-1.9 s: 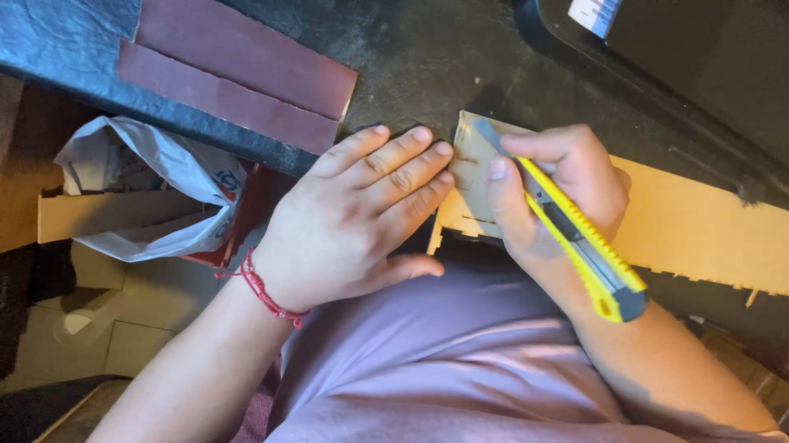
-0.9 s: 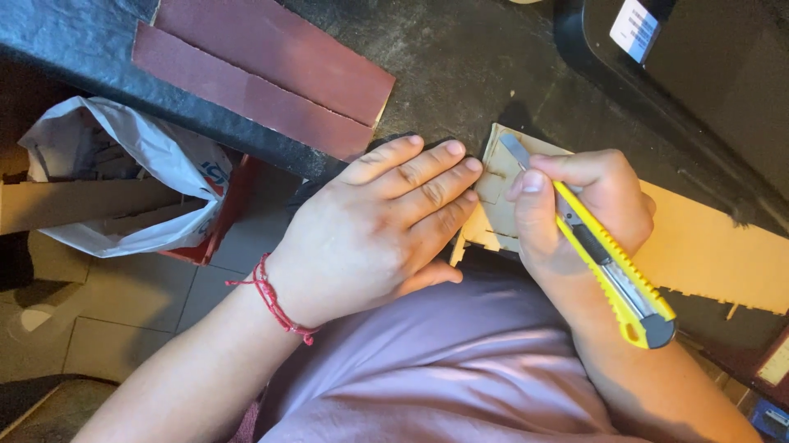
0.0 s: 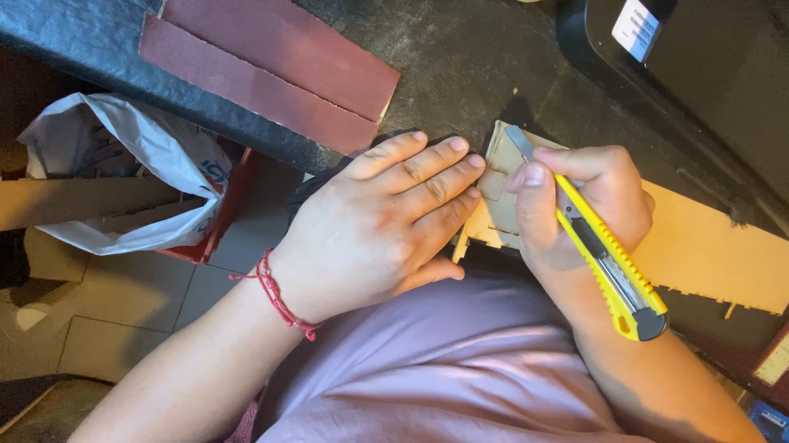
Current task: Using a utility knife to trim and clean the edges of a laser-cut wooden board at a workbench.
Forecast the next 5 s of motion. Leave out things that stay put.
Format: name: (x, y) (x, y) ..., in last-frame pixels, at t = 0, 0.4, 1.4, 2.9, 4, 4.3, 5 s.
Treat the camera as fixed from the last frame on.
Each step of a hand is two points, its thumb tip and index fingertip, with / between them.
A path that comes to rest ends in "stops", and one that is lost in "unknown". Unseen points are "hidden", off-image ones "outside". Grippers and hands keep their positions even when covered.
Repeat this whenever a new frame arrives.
yellow utility knife: (594, 240) (584, 243) (588, 259) (672, 242) (586, 284) (582, 284) (601, 283)
left hand: (471, 273)/(475, 197) (470, 273)/(471, 198) (473, 273)/(470, 193) (463, 273)/(472, 179) stops
right hand: (538, 159)/(546, 164) (533, 167)/(540, 166) (529, 183)/(533, 179) (601, 178)/(594, 180) (534, 206)/(543, 198) (531, 209)/(537, 201) (538, 211)/(544, 204)

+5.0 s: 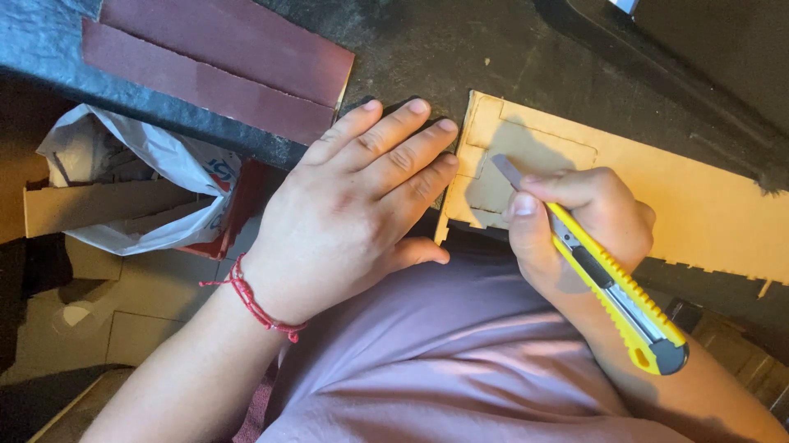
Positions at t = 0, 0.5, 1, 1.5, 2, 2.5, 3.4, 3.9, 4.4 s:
yellow utility knife: (594, 268) (583, 272) (586, 280) (591, 272) (578, 284) (607, 281) (609, 266) (565, 294) (558, 287)
left hand: (459, 257)/(454, 164) (456, 256)/(455, 162) (459, 255)/(455, 163) (461, 255)/(454, 163) (461, 256)/(457, 161) (462, 258)/(457, 164) (469, 269)/(463, 196) (439, 269)/(493, 116) (438, 267)/(484, 120)
right hand: (523, 193)/(533, 185) (519, 195)/(527, 187) (519, 202)/(520, 200) (523, 195)/(531, 186) (515, 206)/(523, 204) (526, 209)/(531, 202) (517, 215)/(540, 202) (497, 234)/(512, 217) (484, 219)/(500, 210)

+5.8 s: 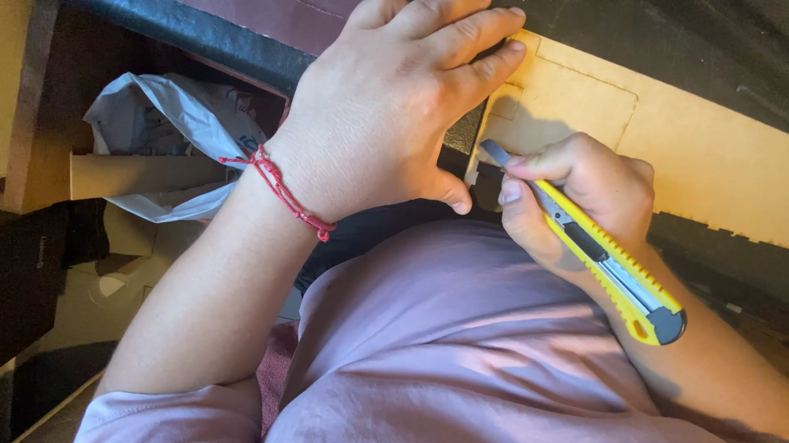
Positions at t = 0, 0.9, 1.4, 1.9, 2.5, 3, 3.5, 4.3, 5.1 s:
yellow utility knife: (589, 244) (607, 238) (600, 235) (612, 227) (635, 224) (711, 243) (584, 275) (588, 270) (606, 259)
right hand: (512, 179)/(520, 171) (513, 182)/(524, 174) (515, 180)/(524, 173) (512, 171)/(523, 169) (534, 174)/(547, 168) (609, 188)/(632, 166) (523, 201)/(539, 183) (519, 202)/(537, 185) (529, 203)/(544, 183)

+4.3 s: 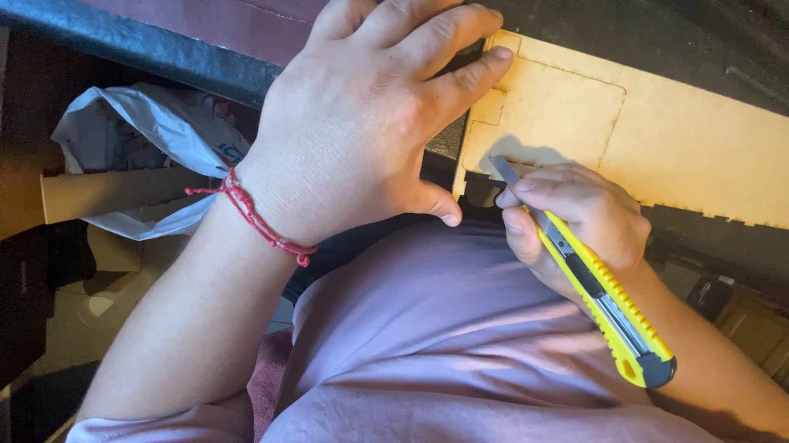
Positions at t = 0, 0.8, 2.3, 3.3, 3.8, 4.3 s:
yellow utility knife: (589, 278) (607, 266) (537, 232) (540, 230) (545, 224) (546, 224)
left hand: (454, 226)/(501, 51) (458, 228)/(503, 50) (487, 102)/(503, 36) (488, 104)/(504, 33) stops
right hand: (513, 209)/(531, 189) (524, 209)/(538, 186) (487, 228)/(517, 196) (489, 222)/(518, 193) (501, 216)/(519, 191) (505, 213)/(519, 192)

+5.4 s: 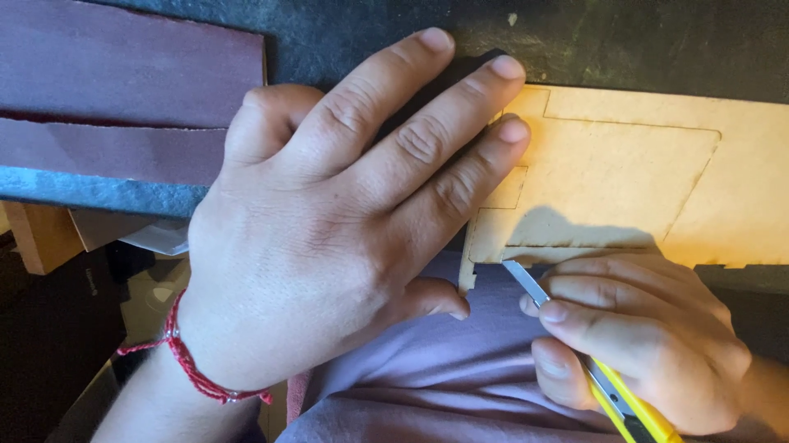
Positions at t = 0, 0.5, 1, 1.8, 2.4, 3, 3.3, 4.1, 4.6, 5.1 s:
yellow utility knife: (594, 372) (616, 368) (609, 368) (597, 370) (634, 391) outside outside (736, 331) (730, 322) (720, 327)
long laser-cut wooden board: (684, 180) (684, 180) (684, 180) (684, 180) (684, 180) (684, 180) (684, 180) outside outside outside
left hand: (485, 321)/(521, 114) (506, 323)/(524, 122) (514, 314)/(528, 114) (504, 321)/(528, 115) (510, 325)/(530, 120) (541, 338)/(542, 319) (537, 295)/(568, 286) (479, 271)/(489, 278) (477, 285)/(480, 304) (540, 288)/(502, 305)
right hand: (542, 341)/(554, 303) (540, 336)/(571, 297) (531, 344)/(572, 299) (533, 346)/(557, 305) (580, 339)/(576, 306) outside outside (663, 277)/(697, 253) (655, 277)/(690, 252) (644, 283)/(688, 259)

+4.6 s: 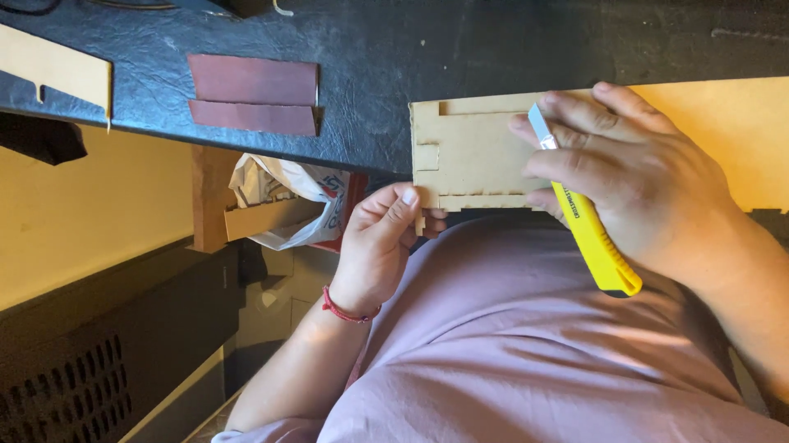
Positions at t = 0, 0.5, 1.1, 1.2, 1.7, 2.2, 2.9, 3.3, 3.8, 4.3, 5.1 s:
yellow utility knife: (584, 219) (574, 220) (604, 220) (657, 225) (493, 295) (467, 290) (463, 292) (458, 291) (455, 291) (462, 293) (573, 250)
long laser-cut wooden board: (610, 149) (606, 148) (604, 145) (598, 147) (571, 159) stops
left hand: (411, 194)/(421, 214) (452, 198)/(433, 214) (428, 189)/(427, 216) (421, 184)/(422, 222) (365, 194)/(372, 223) (411, 254)/(403, 144) (421, 254)/(400, 143) (422, 254)/(402, 142) (424, 252)/(401, 142) (422, 250)/(404, 140) (402, 272)/(395, 162)
right hand: (533, 192)/(539, 166) (523, 195)/(535, 169) (542, 204)/(537, 157) (567, 209)/(549, 155) (441, 244)/(449, 226) (423, 239)/(440, 220) (423, 241)/(440, 220) (420, 240)/(435, 220) (412, 238)/(432, 222) (418, 237)/(438, 226) (502, 216)/(528, 187)

